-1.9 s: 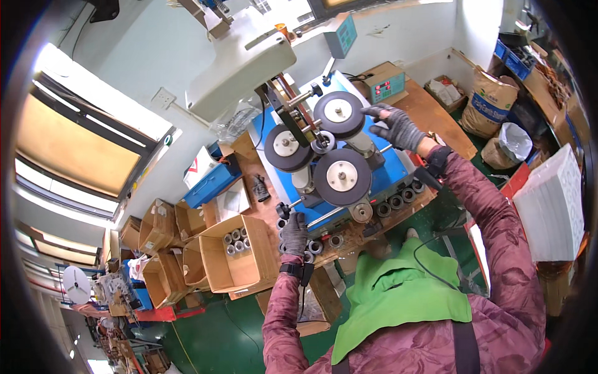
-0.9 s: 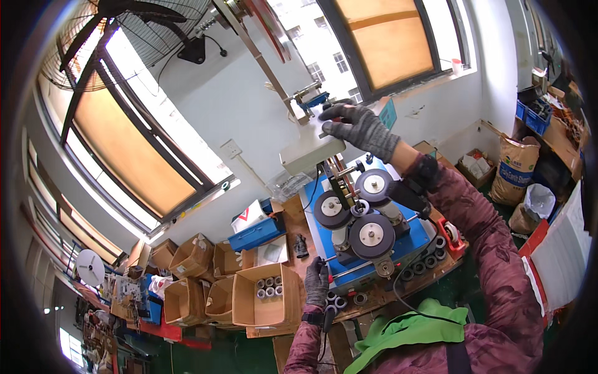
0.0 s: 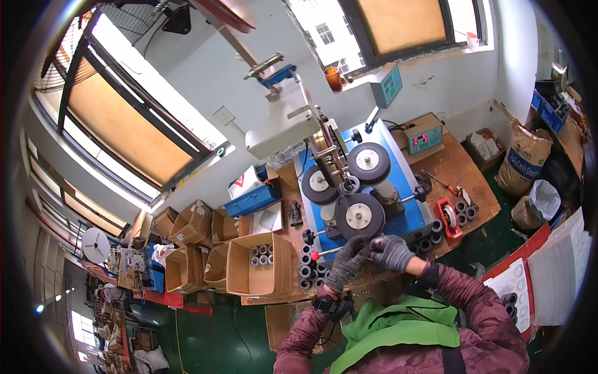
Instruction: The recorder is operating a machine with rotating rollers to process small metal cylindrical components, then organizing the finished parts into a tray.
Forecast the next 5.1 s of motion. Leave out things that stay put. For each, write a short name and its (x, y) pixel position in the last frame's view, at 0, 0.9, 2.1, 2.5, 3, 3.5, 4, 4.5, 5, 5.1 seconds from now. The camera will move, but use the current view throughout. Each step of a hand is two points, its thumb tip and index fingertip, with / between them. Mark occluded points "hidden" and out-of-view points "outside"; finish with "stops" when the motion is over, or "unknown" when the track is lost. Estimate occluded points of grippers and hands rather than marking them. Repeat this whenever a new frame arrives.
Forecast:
left hand: (366, 249)/(367, 241) (349, 204)/(348, 202) (348, 209)/(342, 204) (424, 258)/(424, 254) (404, 285)/(401, 283) (383, 304)/(386, 306) (341, 336)/(345, 338) (340, 322)/(342, 323) (341, 327)/(345, 330) (341, 323)/(345, 327)
right hand: (370, 254)/(371, 249) (401, 247)/(401, 244) (348, 173)/(348, 171) (355, 172)/(352, 170) (359, 174)/(357, 171) (351, 177)/(349, 173) (353, 180)/(352, 176) stops

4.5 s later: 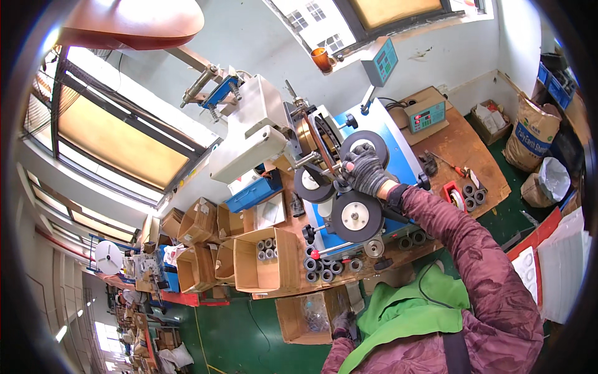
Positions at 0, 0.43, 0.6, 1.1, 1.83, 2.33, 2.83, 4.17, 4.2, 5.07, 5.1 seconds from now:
silver tape-wrapped ring core: hidden hidden hidden hidden hidden hidden hidden (322, 327) (318, 329) (260, 339) (259, 338)
small dark scissors: hidden hidden hidden hidden hidden (348, 309) (361, 276) (324, 345) (320, 345) (242, 328) (243, 325)
left hand: (349, 310)/(351, 311) (350, 316)/(354, 319) (350, 312)/(354, 315) (351, 311)/(354, 314) (353, 311)/(356, 313) (352, 311)/(356, 313) (379, 295)/(385, 292) (326, 329)/(318, 319) (322, 331)/(315, 321) (256, 344)/(257, 331) (255, 344)/(256, 331)
right hand: (348, 173)/(349, 169) (348, 173)/(351, 169) (348, 173)/(349, 169) (346, 175)/(348, 169) (349, 173)/(351, 169) (352, 171)/(351, 165) (374, 288)/(371, 282) (351, 337)/(352, 338) (351, 341)/(351, 339) (257, 325)/(260, 328) (257, 323)/(259, 327)

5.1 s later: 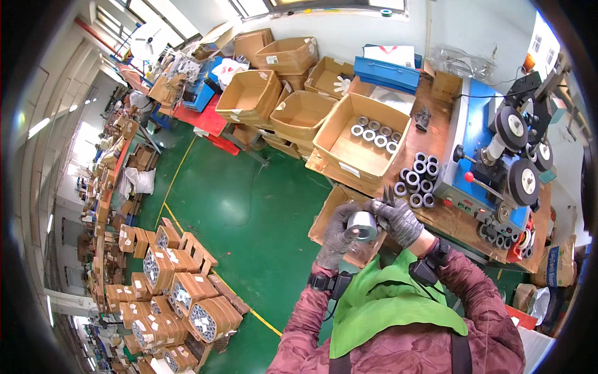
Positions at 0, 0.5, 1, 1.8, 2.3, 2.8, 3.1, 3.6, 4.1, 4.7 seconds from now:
silver tape-wrapped ring core: (362, 225) (328, 226) (308, 248) (326, 243) (366, 246) (447, 248) (463, 249) (466, 250) (473, 250) (475, 255)
small dark scissors: (388, 197) (357, 202) (331, 238) (428, 240) (456, 238) (468, 226) stops
left hand: (363, 232)/(358, 212) (326, 226)/(329, 222) (309, 247)/(309, 246) (326, 243)/(326, 240) (367, 246)/(366, 244) (449, 252)/(446, 248) (466, 256)/(461, 249) (469, 254)/(464, 248) (475, 256)/(472, 250) (479, 260)/(473, 251)
right hand: (375, 204)/(368, 209) (348, 208)/(345, 208) (335, 237)/(334, 249) (360, 229)/(359, 239) (451, 236)/(450, 231) (508, 263)/(509, 262) (510, 254)/(511, 256) (509, 265)/(509, 265) (505, 263)/(500, 268) (503, 267)/(503, 268)

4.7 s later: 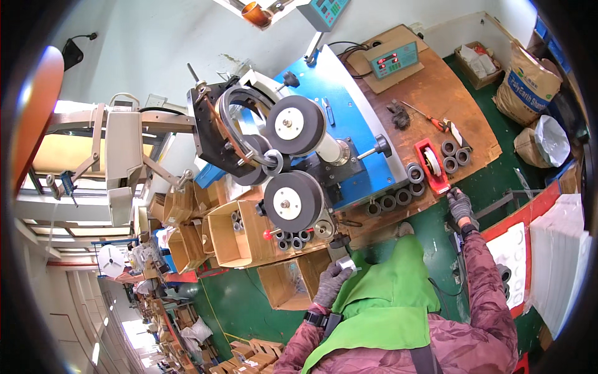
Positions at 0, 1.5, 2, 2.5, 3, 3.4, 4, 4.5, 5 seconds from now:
silver tape-wrapped ring core: (346, 266) (342, 272) (360, 246) (368, 229) (365, 235) (373, 238) (357, 255) (362, 256) (363, 258)
left hand: (349, 270)/(346, 260) (329, 284)/(330, 272) (332, 265)/(333, 261) (343, 272)/(346, 257) (369, 249)/(364, 231) (380, 247)/(376, 236) (359, 261)/(356, 254) (363, 262)/(360, 256) (365, 265)/(362, 257)
right hand: (448, 195)/(451, 193) (340, 272)/(339, 251) (358, 246)/(359, 235) (367, 230)/(371, 220) (377, 249)/(376, 241) (379, 238)/(373, 227) (445, 185)/(450, 176) (446, 191)/(453, 182) (445, 189)/(454, 183)

